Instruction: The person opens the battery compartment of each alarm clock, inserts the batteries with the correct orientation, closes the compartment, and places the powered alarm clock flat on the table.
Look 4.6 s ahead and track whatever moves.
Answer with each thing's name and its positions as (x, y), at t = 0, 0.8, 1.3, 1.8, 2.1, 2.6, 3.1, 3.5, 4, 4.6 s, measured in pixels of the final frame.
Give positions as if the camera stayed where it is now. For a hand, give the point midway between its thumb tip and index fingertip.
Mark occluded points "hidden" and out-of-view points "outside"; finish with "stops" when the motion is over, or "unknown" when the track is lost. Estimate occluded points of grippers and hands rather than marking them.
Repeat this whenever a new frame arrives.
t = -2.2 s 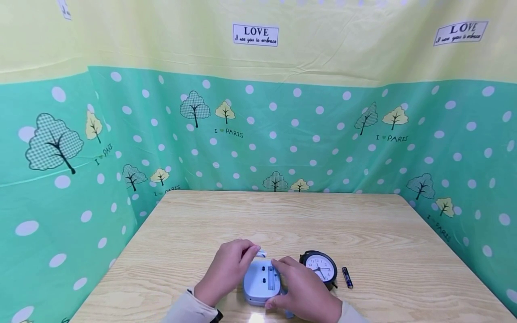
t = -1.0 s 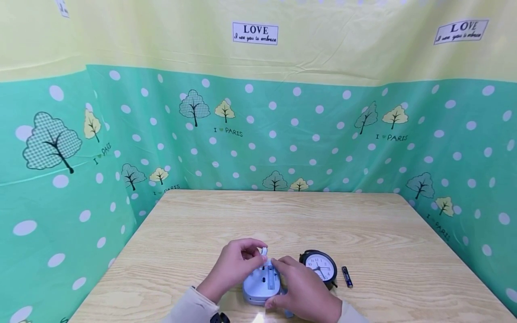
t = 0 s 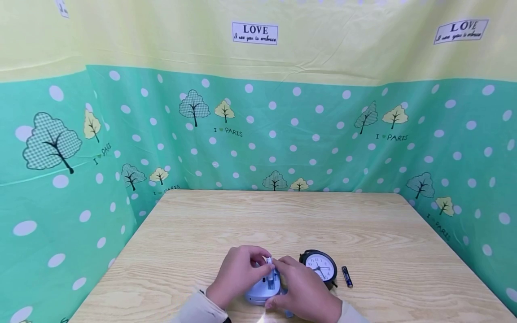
silver and blue battery: (269, 265) (272, 271) (272, 272) (271, 272) (271, 272) (271, 275) stops

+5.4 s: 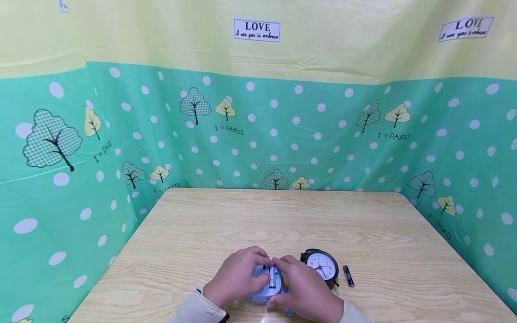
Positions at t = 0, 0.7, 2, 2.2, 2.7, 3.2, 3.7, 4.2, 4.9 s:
light blue battery cover: (290, 313) (290, 313) (290, 313) (290, 313) (290, 313) (288, 303) (288, 304) (289, 303) (289, 295)
left hand: (270, 272) (270, 272) (269, 278) (267, 276) (264, 282) stops
right hand: (264, 283) (265, 283) (264, 284) (265, 284) (276, 295) (282, 311) (283, 312) (285, 309) (284, 300)

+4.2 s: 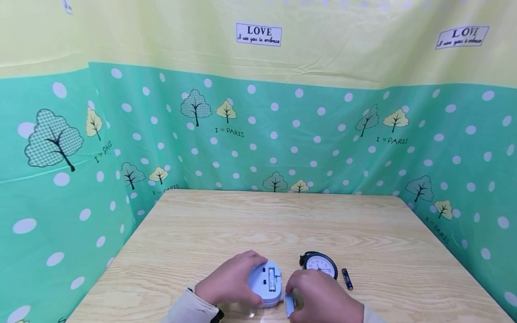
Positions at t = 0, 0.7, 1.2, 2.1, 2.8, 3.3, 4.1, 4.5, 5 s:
light blue battery cover: (290, 305) (290, 297) (289, 292) (282, 282) (278, 280) (274, 281) stops
right hand: (285, 312) (285, 303) (283, 297) (276, 286) (273, 285) (270, 286) stops

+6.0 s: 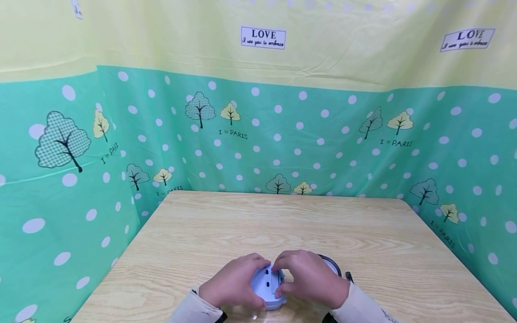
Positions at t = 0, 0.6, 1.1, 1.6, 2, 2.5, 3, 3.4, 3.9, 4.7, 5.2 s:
right hand: (269, 287) (270, 283) (273, 276) (272, 276) (271, 276) (271, 275) (271, 274) (271, 275) (272, 276) (277, 272) (285, 271)

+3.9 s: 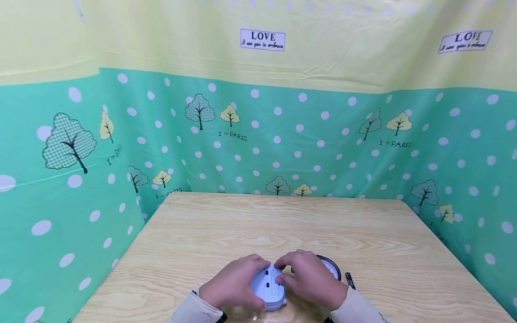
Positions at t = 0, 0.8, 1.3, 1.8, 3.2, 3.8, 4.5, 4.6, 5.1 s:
light blue square alarm clock: (267, 287) (268, 287) (270, 286) (272, 287) (271, 283) (270, 278) (271, 271) (271, 269) (269, 261)
left hand: (267, 290) (267, 290) (272, 287) (274, 289) (264, 285) (264, 281) (266, 271) (267, 270) (265, 259)
right hand: (272, 275) (276, 271) (284, 270) (288, 269) (298, 269) (300, 268) (303, 268) stops

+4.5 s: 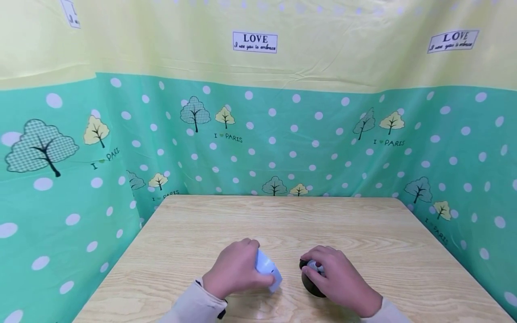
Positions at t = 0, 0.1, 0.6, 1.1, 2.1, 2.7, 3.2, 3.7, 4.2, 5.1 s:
light blue square alarm clock: (266, 270) (266, 268) (264, 260) (259, 255) stops
left hand: (262, 271) (262, 270) (261, 259) (259, 254) (261, 253) (261, 253) (265, 244) (296, 258) (303, 274) (304, 280)
right hand: (299, 267) (299, 267) (301, 266) (305, 264) (313, 260) (316, 261) (320, 259) (324, 258) (326, 260) (328, 268)

